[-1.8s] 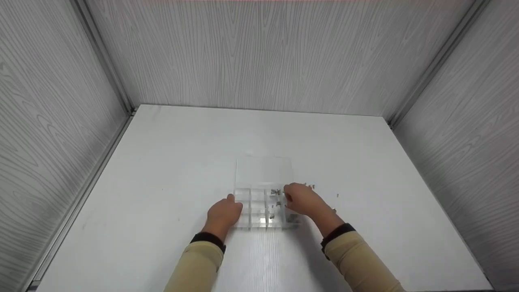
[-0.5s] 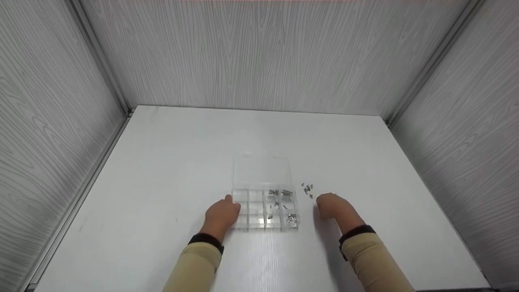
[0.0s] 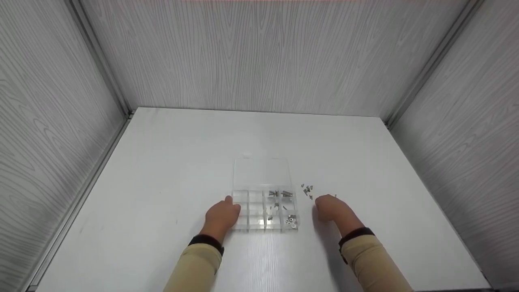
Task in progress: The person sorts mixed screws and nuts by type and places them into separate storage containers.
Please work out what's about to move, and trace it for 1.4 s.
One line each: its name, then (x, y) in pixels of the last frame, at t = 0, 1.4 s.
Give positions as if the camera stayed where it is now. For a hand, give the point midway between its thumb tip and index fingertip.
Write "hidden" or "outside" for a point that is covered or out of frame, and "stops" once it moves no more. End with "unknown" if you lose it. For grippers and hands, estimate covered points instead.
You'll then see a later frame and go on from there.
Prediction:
right hand: (316, 208) (299, 206)

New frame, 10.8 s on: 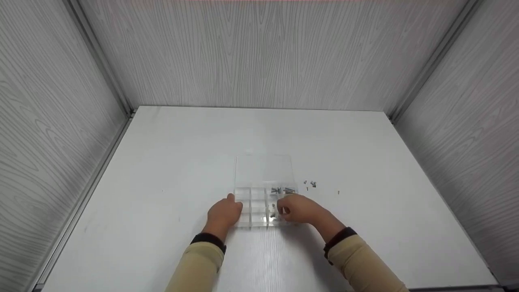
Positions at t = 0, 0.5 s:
right hand: (279, 210) (312, 181)

